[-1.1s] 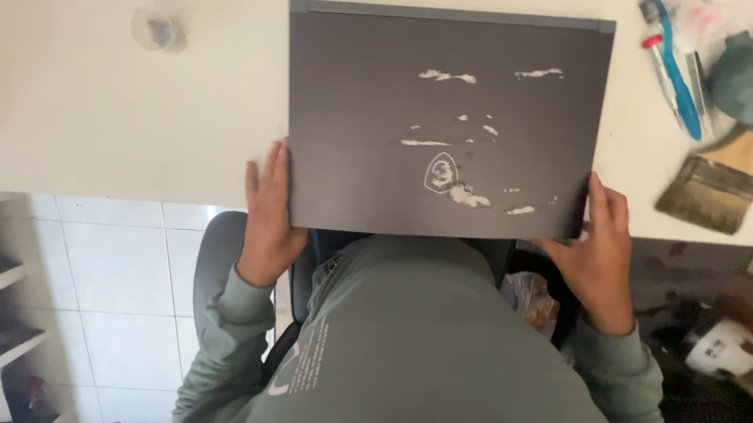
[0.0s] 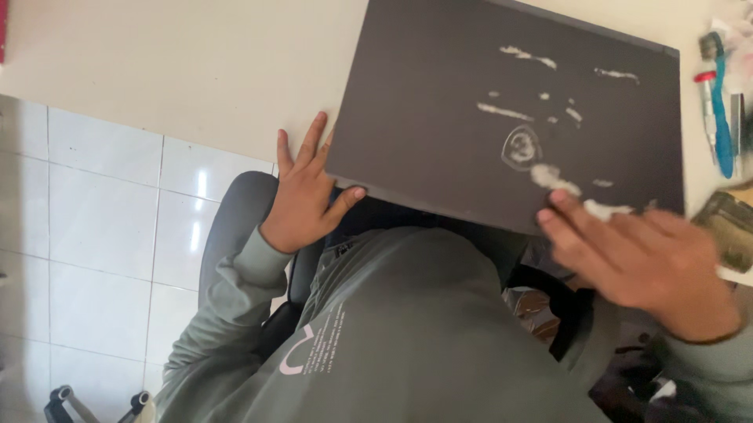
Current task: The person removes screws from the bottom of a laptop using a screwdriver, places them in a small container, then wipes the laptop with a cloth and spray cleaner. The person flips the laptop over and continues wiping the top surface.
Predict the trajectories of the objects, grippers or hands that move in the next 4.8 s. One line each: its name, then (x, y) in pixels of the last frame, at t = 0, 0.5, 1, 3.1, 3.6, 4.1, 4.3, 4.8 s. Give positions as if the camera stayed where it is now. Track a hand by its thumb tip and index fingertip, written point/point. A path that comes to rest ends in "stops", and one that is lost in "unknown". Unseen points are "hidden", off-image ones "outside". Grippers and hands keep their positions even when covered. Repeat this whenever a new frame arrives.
gray laptop: (512, 118) (497, 111) stops
white wiping cloth: hidden hidden hidden (539, 216) (561, 201) (602, 200) (601, 220) (591, 270)
green spray can: hidden hidden hidden hidden hidden outside (646, 342) (617, 357)
left hand: (362, 192)/(357, 142) (359, 191)/(344, 127) (362, 193)/(348, 129) (528, 207)/(536, 203) (546, 176)/(567, 128) (575, 188)/(609, 127) (576, 214)/(611, 156) (575, 268)/(608, 225)
right hand: (559, 238)/(550, 206) (692, 71)/(706, 19) outside unknown

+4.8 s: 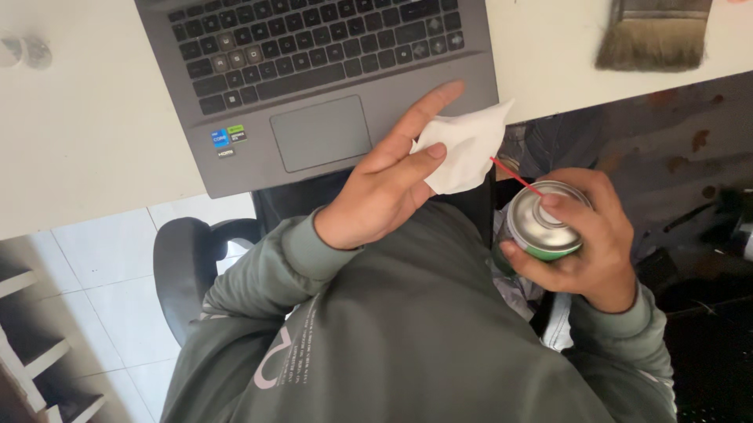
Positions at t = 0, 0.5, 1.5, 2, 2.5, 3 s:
gray laptop: (324, 71) (324, 71) (324, 71) (324, 71) (333, 37) (331, 44)
white wiping cloth: (462, 148) (476, 149) (440, 159) (415, 124) (526, 127) (531, 68)
green spray can: (545, 226) (547, 233) outside stops
left hand: (439, 155)/(459, 92) (447, 155)/(469, 93) (401, 148)/(439, 85) (328, 122)/(347, 57) outside (62, 13)/outside
right hand: (502, 237)/(542, 192) (521, 248)/(563, 204) (666, 75)/(643, 3) (451, 108)/(409, 101) (563, 129)/(546, 94) (528, 71)/(530, 35)

